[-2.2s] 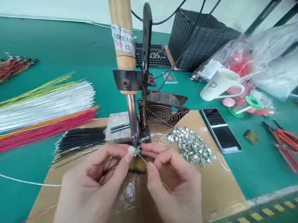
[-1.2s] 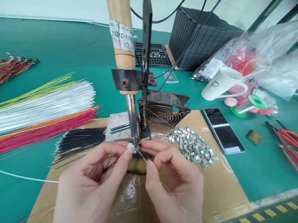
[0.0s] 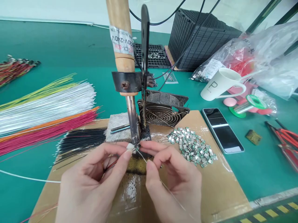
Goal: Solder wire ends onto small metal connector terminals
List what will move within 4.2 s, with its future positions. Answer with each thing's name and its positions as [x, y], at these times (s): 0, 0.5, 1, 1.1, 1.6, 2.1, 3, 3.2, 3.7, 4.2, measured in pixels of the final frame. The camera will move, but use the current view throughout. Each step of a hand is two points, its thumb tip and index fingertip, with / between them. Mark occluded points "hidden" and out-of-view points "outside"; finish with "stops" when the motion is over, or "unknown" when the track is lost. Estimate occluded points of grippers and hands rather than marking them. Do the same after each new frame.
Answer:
left hand: [129, 152]/[126, 154] [128, 152]/[125, 153] [128, 152]/[125, 154] [128, 152]/[125, 154] [129, 151]/[126, 154] [132, 154]/[126, 155] [130, 153]/[125, 155] [138, 150]/[129, 151] [131, 153]/[124, 155] [130, 153]/[124, 157]

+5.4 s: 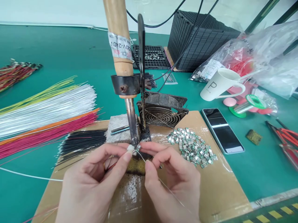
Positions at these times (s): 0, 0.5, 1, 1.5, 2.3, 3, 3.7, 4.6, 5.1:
small metal connector with attached leads: [138, 147] [138, 148] [138, 148] [138, 148] [138, 148] [138, 148] [138, 150] [139, 156] [141, 155]
thin silver solder wire: [162, 182] [162, 183] [162, 182] [162, 182] [162, 182] [162, 181] [163, 184] [167, 193] [166, 177]
long white wire: [44, 178] [43, 179] [44, 179] [44, 180] [43, 180] [43, 180] [45, 184] [52, 179] [59, 180]
left hand: [130, 152]/[125, 155] [128, 153]/[125, 155] [131, 152]/[126, 155] [129, 153]/[126, 156] [129, 152]/[125, 157] [130, 151]/[126, 156] [131, 154]/[127, 157] [136, 157]/[130, 158] [135, 162]/[130, 162]
right hand: [146, 167]/[150, 174] [146, 168]/[150, 175] [146, 167]/[150, 175] [146, 166]/[149, 175] [146, 167]/[150, 176] [145, 166]/[150, 175] [147, 168]/[151, 177] [151, 175]/[153, 183] [149, 156]/[141, 151]

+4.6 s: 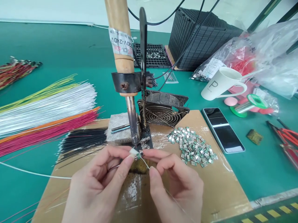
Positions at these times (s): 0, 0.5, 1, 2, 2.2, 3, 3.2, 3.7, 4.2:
small metal connector with attached leads: [139, 154] [141, 154] [142, 156] [138, 151] [138, 150] stops
thin silver solder wire: [168, 192] [167, 176] [169, 178] [164, 180] [162, 178] stops
long white wire: [52, 177] [59, 178] [63, 177] [51, 174] [51, 174] [51, 172] [51, 172] [49, 173] [49, 175]
left hand: [137, 156]/[131, 157] [135, 160]/[130, 161] [134, 164]/[130, 163] [130, 155]/[124, 155] [131, 155]/[126, 156] [128, 152]/[122, 150] stops
right hand: [151, 174]/[153, 181] [149, 154]/[142, 150] [145, 160]/[141, 153] [148, 164]/[152, 175] [148, 162]/[151, 172] [146, 161]/[150, 171] stops

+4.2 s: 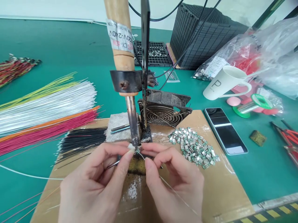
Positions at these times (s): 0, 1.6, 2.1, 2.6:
small metal connector with attached leads: [138, 149] hidden hidden [136, 166]
thin silver solder wire: [163, 180] hidden hidden [159, 193]
long white wire: [45, 178] hidden hidden outside
left hand: [130, 154]/[123, 152] [64, 94]/[57, 99] [48, 85]/[48, 95] [103, 174]/[100, 178]

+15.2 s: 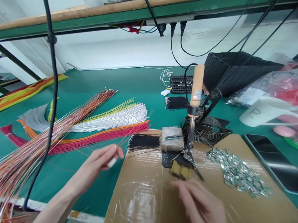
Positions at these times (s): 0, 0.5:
thin red and orange wires: [84, 154] [93, 186]

